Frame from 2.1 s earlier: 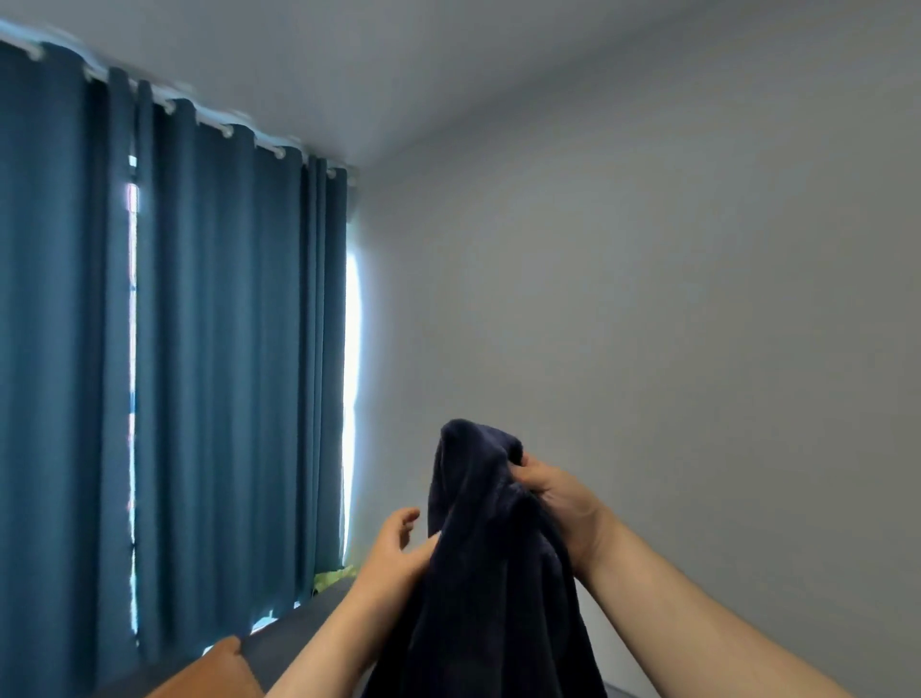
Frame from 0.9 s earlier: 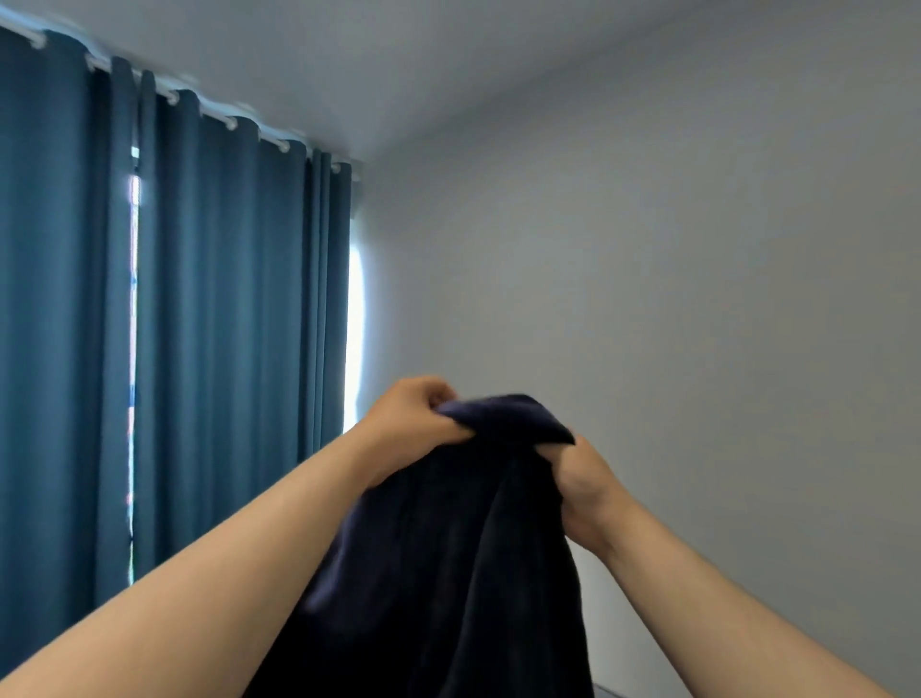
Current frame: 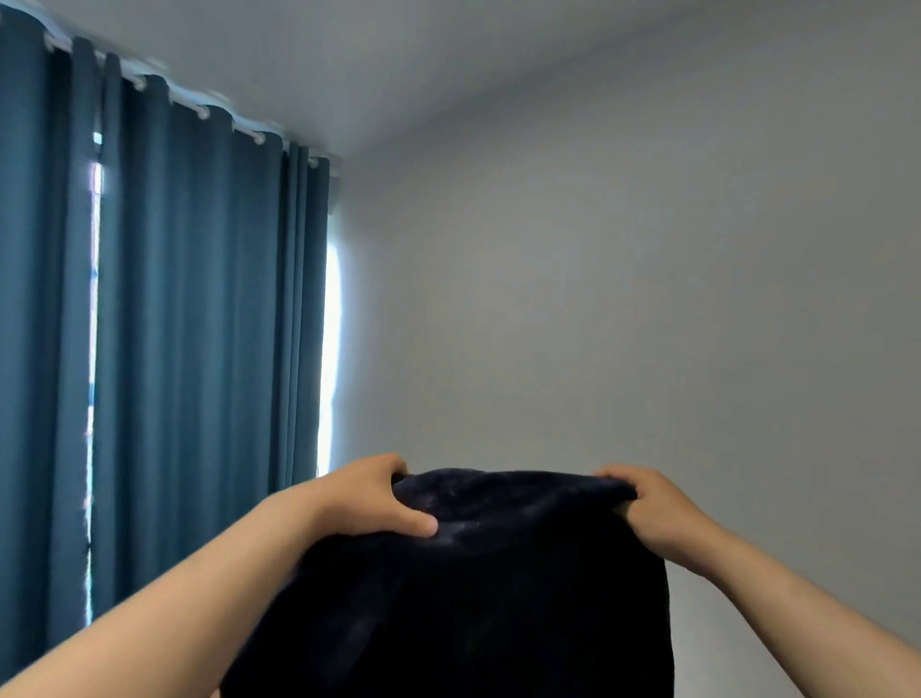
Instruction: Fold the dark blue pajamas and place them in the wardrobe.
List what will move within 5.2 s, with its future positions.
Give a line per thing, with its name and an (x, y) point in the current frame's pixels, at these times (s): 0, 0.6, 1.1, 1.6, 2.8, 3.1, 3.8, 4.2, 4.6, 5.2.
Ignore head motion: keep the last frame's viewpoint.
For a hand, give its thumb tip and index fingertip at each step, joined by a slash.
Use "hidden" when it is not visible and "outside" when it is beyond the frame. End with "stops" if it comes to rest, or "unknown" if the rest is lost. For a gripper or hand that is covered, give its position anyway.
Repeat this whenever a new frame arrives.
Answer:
dark blue pajama top: (460, 597) (476, 568) (430, 576) (437, 559) (511, 587) (496, 608) (469, 665) (520, 687) outside outside
left hand: (432, 522)/(410, 495) (381, 385)/(373, 394) (396, 376)/(414, 364) (392, 365)/(398, 375) (409, 620)/(395, 616) (357, 553)/(347, 519) (333, 512)/(339, 512) (392, 559)/(392, 573) (449, 697)/(457, 692) outside
right hand: (622, 510)/(593, 509) (605, 404)/(583, 406) (475, 474)/(459, 471) (536, 416)/(521, 416) (574, 438)/(556, 426) (635, 463)/(652, 483) (641, 547)/(627, 548) (658, 595)/(664, 617) outside outside

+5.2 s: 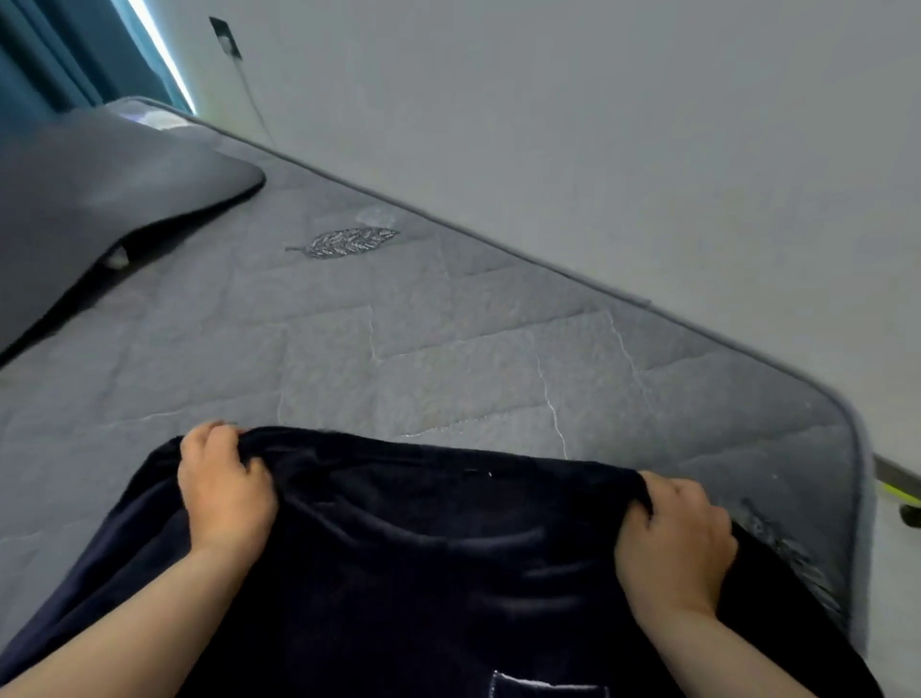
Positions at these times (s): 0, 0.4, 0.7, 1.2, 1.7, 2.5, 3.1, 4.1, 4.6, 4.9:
dark blue pajama top: (439, 604) (449, 438) (445, 413) (439, 388) (458, 393) (536, 411) (417, 419) (366, 493) stops
left hand: (244, 467)/(247, 448) (315, 298)/(311, 288) (329, 277)/(324, 274) (347, 255)/(339, 249) (458, 289)/(446, 258) (721, 512)/(712, 364) (615, 332)/(611, 380) (510, 574)/(533, 557) outside outside
right hand: (642, 507)/(624, 495) (622, 340)/(618, 339) (618, 332)/(619, 336) (608, 315)/(612, 330) (635, 356)/(651, 302) outside/(894, 596) (504, 453)/(501, 430) outside outside outside

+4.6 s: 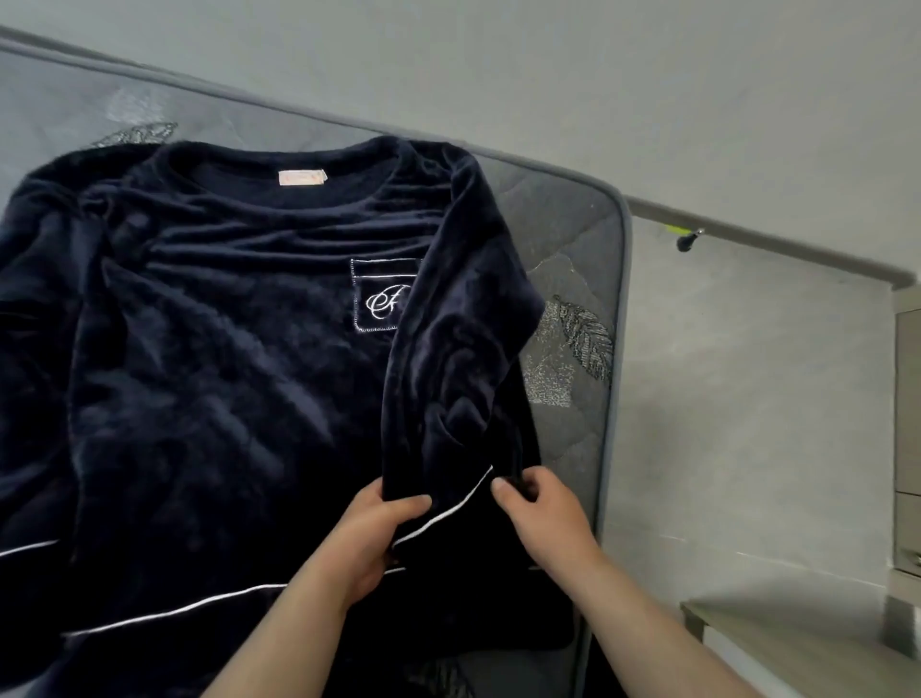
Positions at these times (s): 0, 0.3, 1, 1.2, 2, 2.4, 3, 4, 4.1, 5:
dark blue pajama top: (281, 410) (281, 406) (292, 407) (293, 393) (280, 398) (281, 408) (274, 408) (274, 408) (274, 408) (184, 336)
left hand: (431, 507)/(432, 485) (426, 517)/(441, 508) (417, 315)/(400, 327) (460, 248)/(441, 270) (379, 241)/(389, 246) (423, 520)/(428, 501) (484, 597)/(445, 502) (199, 455)/(165, 424) (178, 451)/(142, 421) (4, 428)/(22, 406)
right hand: (494, 481)/(510, 481) (507, 546)/(501, 520) (513, 323)/(493, 341) (484, 315)/(492, 331) (463, 439)/(456, 432) (463, 512)/(458, 481) (497, 569)/(522, 469) (278, 446)/(256, 402) (227, 428)/(205, 377) (117, 381)/(111, 351)

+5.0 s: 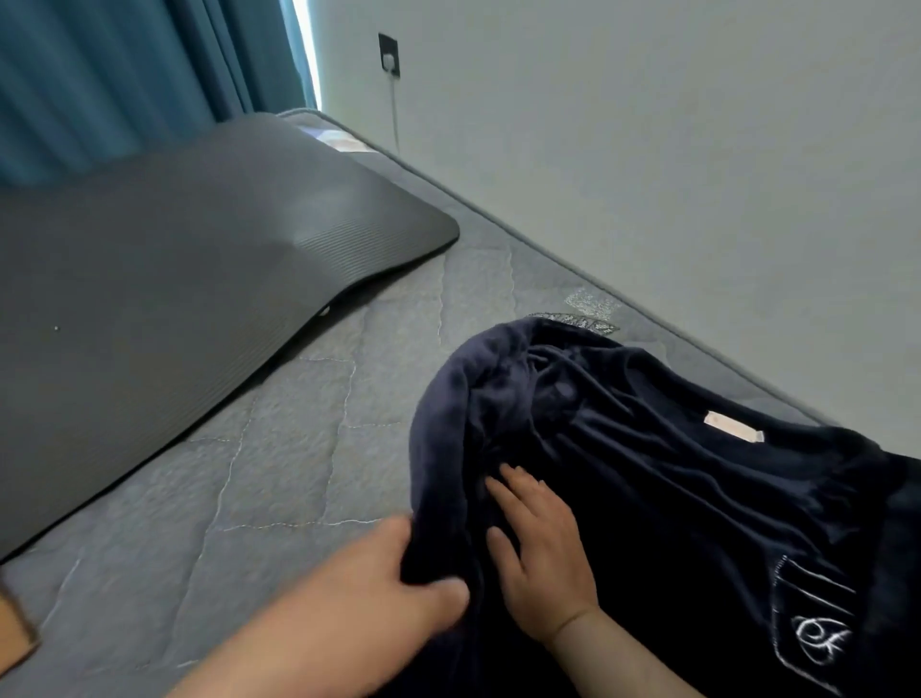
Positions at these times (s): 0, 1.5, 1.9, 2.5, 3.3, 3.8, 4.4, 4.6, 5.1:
dark blue pajama top: (633, 554) (674, 649) (675, 601) (683, 569) (667, 603) outside outside outside outside
left hand: (472, 571)/(464, 539) (490, 564)/(479, 566) (510, 549)/(514, 535) (517, 457)/(515, 438) (505, 444)/(511, 431) outside outside outside outside
right hand: (485, 533)/(480, 490) (533, 596)/(528, 597) (610, 616)/(568, 604) (611, 531)/(577, 548) (574, 390)/(600, 413) (516, 661)/(559, 670) outside outside outside

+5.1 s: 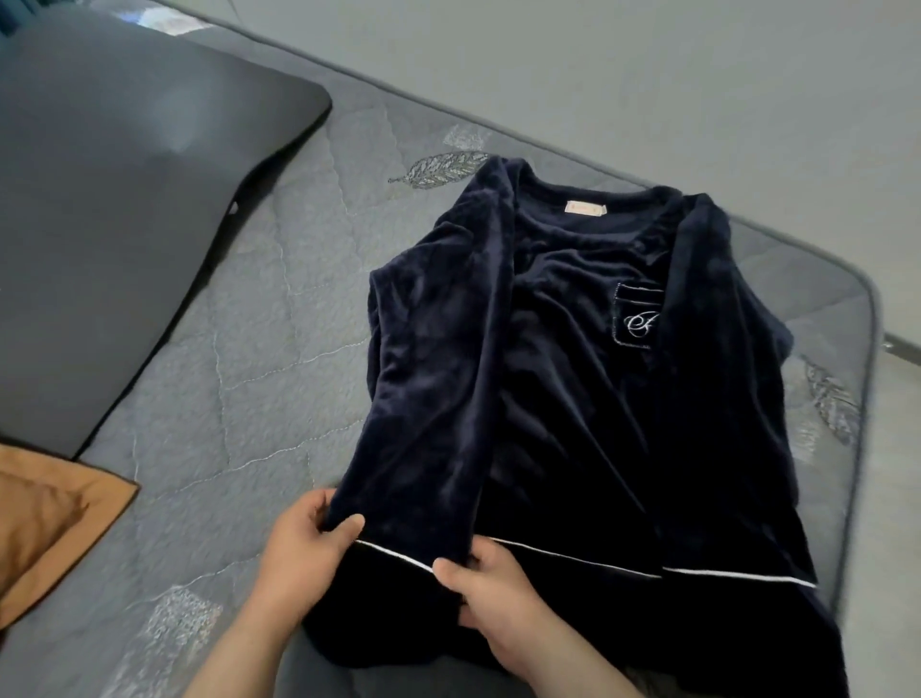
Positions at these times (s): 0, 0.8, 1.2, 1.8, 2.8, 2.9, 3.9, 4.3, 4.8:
dark blue pajama top: (568, 425) (589, 428) (620, 416) (670, 400) (659, 480) (666, 533) (671, 428) (652, 427) (652, 427)
left hand: (361, 522)/(360, 504) (459, 364)/(453, 381) (574, 286)/(552, 260) (827, 396)/(750, 337) outside/(622, 673) outside (623, 300)/(601, 312) (688, 426)/(672, 358) (645, 426)/(630, 364)
right hand: (433, 568)/(428, 548) (523, 568)/(526, 512) (666, 543)/(648, 507) (842, 575)/(800, 549) outside outside (858, 334)/(830, 336) (729, 405)/(731, 354) (681, 413)/(695, 360)

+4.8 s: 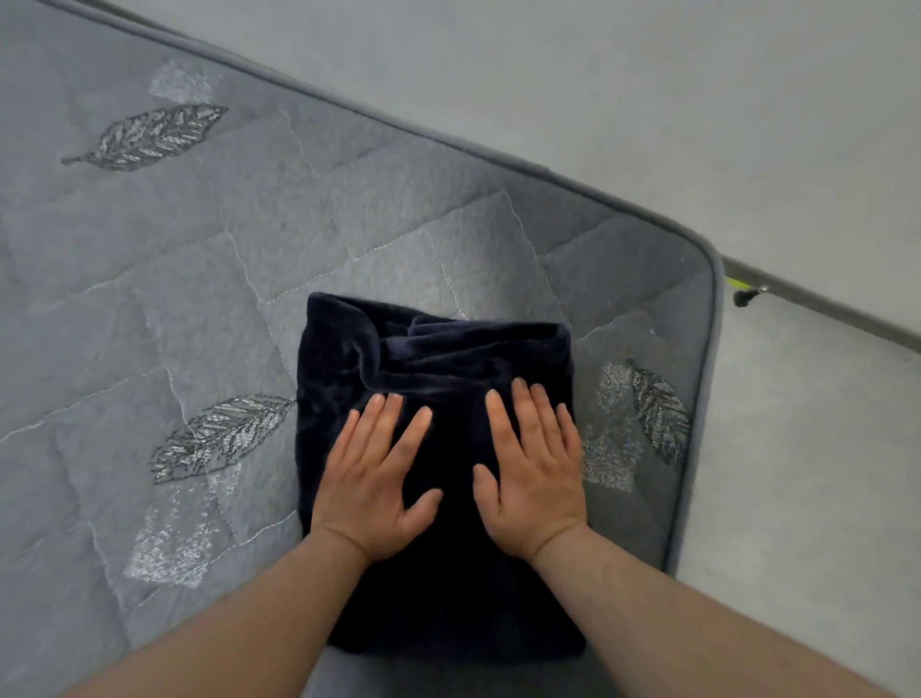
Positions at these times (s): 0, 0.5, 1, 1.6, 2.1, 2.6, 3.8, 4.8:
dark blue pajama top: (439, 475) (439, 475) (439, 475) (439, 475) (439, 475) (447, 511) (451, 677) hidden
left hand: (436, 484)/(420, 404) (436, 477)/(417, 404) (434, 481)/(411, 403) (437, 470)/(407, 401) (440, 474)/(406, 399) (500, 673)/(499, 618) outside unknown
right hand: (478, 464)/(496, 391) (475, 465)/(493, 390) (476, 464)/(494, 391) (477, 468)/(493, 391) (486, 466)/(500, 391) (505, 466)/(486, 395) (448, 590)/(431, 533) unknown

